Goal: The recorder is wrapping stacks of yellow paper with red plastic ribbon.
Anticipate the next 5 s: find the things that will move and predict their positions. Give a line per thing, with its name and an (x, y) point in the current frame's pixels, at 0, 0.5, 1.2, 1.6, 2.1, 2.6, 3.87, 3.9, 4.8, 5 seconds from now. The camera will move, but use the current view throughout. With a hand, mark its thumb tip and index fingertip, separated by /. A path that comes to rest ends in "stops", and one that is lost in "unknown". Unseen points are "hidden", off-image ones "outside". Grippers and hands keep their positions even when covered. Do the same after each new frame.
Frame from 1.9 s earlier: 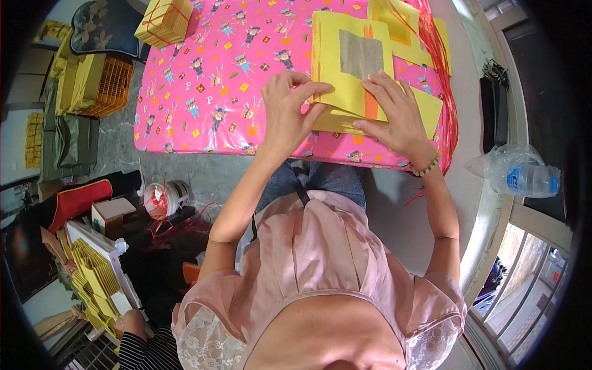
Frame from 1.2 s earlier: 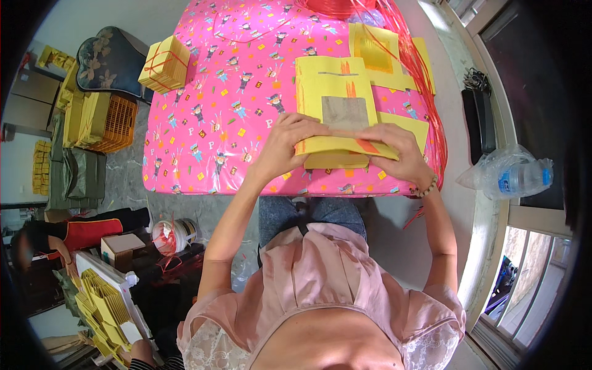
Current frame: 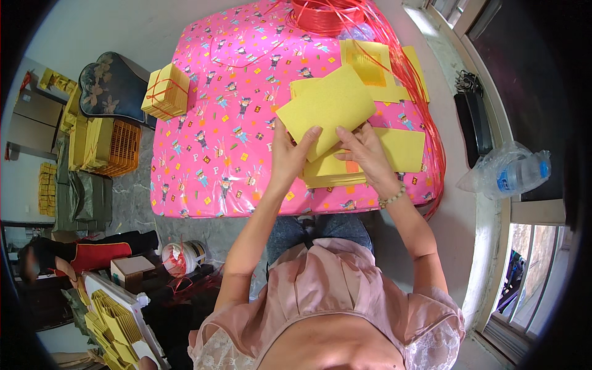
sheaf of yellow joss paper with silver square: (327, 111) (345, 138) (348, 158) (345, 153) (345, 152) (353, 162) (375, 192) (375, 191) (385, 225) (389, 227)
left hand: (319, 127)/(300, 110) (320, 133)/(293, 102) (342, 151)/(337, 122) (343, 135)/(342, 118) (342, 137)/(341, 120) (345, 148)/(341, 123) (360, 169)/(361, 148) (360, 170)/(361, 149) (372, 213)/(371, 189) (385, 218)/(385, 198)
right hand: (339, 127)/(344, 118) (350, 158)/(357, 129) (358, 165)/(356, 141) (362, 152)/(356, 136) (361, 154)/(358, 136) (364, 169)/(361, 144) (386, 190)/(377, 188) (386, 193)/(376, 191) (403, 220)/(399, 215) (407, 221)/(405, 217)

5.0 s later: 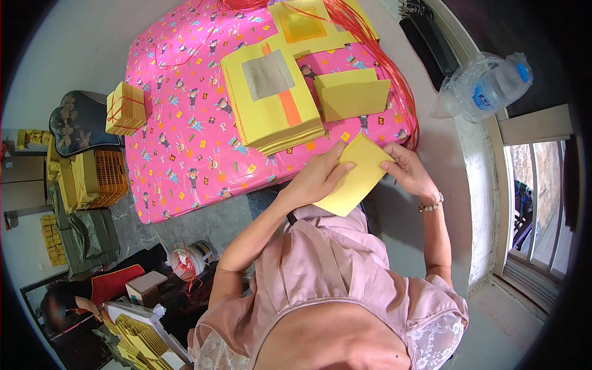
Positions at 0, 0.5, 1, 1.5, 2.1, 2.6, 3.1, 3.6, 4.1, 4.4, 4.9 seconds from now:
sheaf of yellow joss paper with silver square: (353, 174) (357, 96) (350, 94) (346, 95) (351, 93) (353, 81) stops
left hand: (351, 166)/(348, 145) (341, 174)/(338, 154) (361, 151)/(355, 119) (369, 143)/(350, 112) (368, 151)/(365, 124) (275, 143)/(266, 123) (278, 137)/(271, 119) (280, 137)/(271, 120) (293, 129)/(284, 112) (290, 126)/(282, 112) (291, 122)/(283, 105)
right hand: (381, 165)/(378, 161) (384, 106)/(377, 103) (373, 101)/(373, 102) (365, 101)/(371, 82) (368, 98)/(367, 83) (321, 123)/(309, 98) (319, 116)/(310, 107) (313, 112)/(310, 106) (311, 113)/(310, 108) (314, 111)/(309, 108) (306, 109)/(308, 96)

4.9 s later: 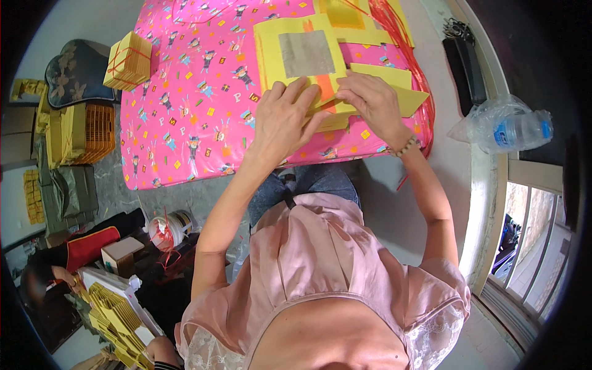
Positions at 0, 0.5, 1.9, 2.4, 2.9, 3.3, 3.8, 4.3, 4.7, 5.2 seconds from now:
sheaf of yellow joss paper with silver square: (396, 86) (380, 93) (402, 95) stops
sheaf of yellow joss paper with silver square: (302, 62) (299, 56) (291, 41) (290, 58) (325, 87) (331, 87) (339, 95) (339, 97) (340, 98) (344, 104)
left hand: (320, 109)/(316, 89) (306, 98)/(309, 84) (232, 92)/(232, 76) (242, 89)/(234, 72) (295, 82)/(297, 59) (307, 82)/(307, 72) (320, 76)/(323, 69) (325, 83)/(328, 71) (326, 87)/(325, 68) (326, 96)/(321, 70)
right hand: (338, 99)/(343, 85) (378, 118)/(380, 113) (363, 30)/(368, 9) (362, 29)/(353, 15) (319, 57)/(312, 52) (372, 60)/(346, 54) (355, 88)/(349, 68) (353, 93)/(348, 71) (351, 96)/(347, 70) (353, 106)/(352, 73)

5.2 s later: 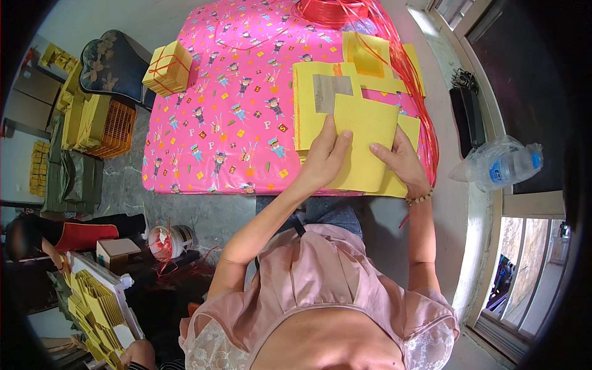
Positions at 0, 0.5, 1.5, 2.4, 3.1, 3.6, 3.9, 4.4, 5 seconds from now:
sheaf of yellow joss paper with silver square: (410, 139) (410, 139) (410, 139) (410, 139) (401, 150) (391, 132) hidden hidden hidden
sheaf of yellow joss paper with silver square: (362, 142) (364, 154) (360, 175) (370, 203) (353, 177) (397, 162) (424, 129) (389, 132) (390, 136)
left hand: (349, 133)/(347, 111) (345, 140)/(344, 128) (338, 161)/(342, 147) (346, 187)/(345, 179) (318, 161)/(317, 155) (361, 151)/(358, 138) (425, 117)/(422, 110) (390, 125)/(389, 117) (389, 128)/(391, 117)
right hand: (370, 144)/(372, 116) (382, 130)/(374, 121) (362, 195)/(357, 194) (381, 204)/(379, 197) (401, 181)/(400, 176) (392, 145)/(394, 138) (399, 148)/(404, 135) (401, 150)/(402, 137) (415, 145)/(413, 134)

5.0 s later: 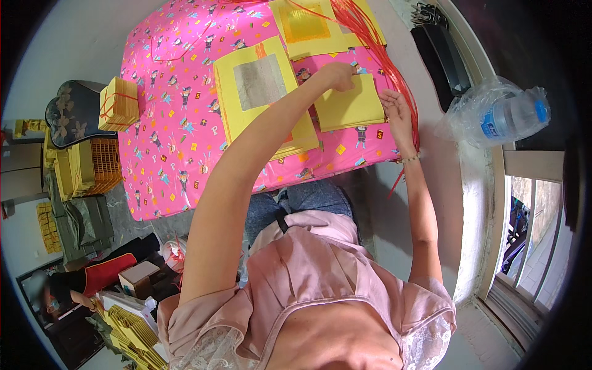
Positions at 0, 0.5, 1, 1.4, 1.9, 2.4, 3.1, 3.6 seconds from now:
sheaf of yellow joss paper with silver square: (349, 102) (343, 104) (336, 104) (313, 107) stops
left hand: (352, 90)/(354, 76) (351, 90)/(348, 78) (345, 80)/(341, 66) (276, 143)/(270, 122) (278, 145)/(270, 133) (277, 143)/(268, 136) (277, 140)/(268, 134) (260, 135)/(261, 116)
right hand: (387, 103)/(382, 90) (340, 115)/(351, 96) (340, 114)/(351, 91) (330, 118)/(329, 96) (316, 133)/(312, 119) (313, 134)/(314, 121) (312, 129)/(311, 122) (306, 115)/(312, 105)

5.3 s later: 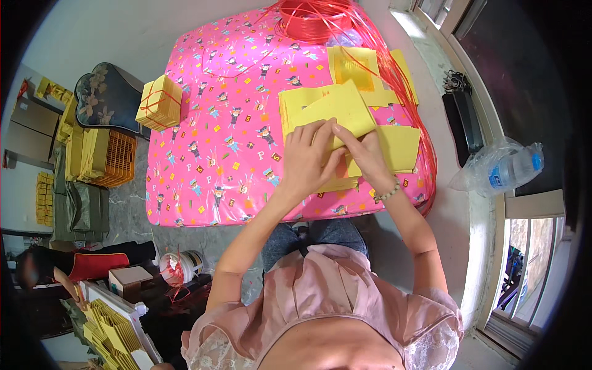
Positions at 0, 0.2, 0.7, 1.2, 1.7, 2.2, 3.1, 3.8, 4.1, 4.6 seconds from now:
sheaf of yellow joss paper with silver square: (335, 115) (337, 134) (343, 146) (347, 149) (350, 153) (348, 158) (343, 168) (347, 163) (345, 164) (347, 169)
left hand: (333, 145)/(331, 118) (314, 122)/(301, 95) (330, 134)/(333, 118) (335, 132)/(338, 117) (335, 137)/(334, 120) (334, 142)/(334, 119) (333, 146)/(332, 124) (332, 142)/(331, 118) (332, 147)/(334, 128) (339, 157)/(337, 150)
right hand: (337, 128)/(335, 120) (349, 140)/(347, 121) (353, 147)/(356, 122) (357, 142)/(354, 123) (357, 148)/(357, 124) (367, 136)/(358, 130) (368, 164)/(365, 168) (365, 180)/(368, 184) (362, 195)/(364, 196) (358, 206)/(359, 206)

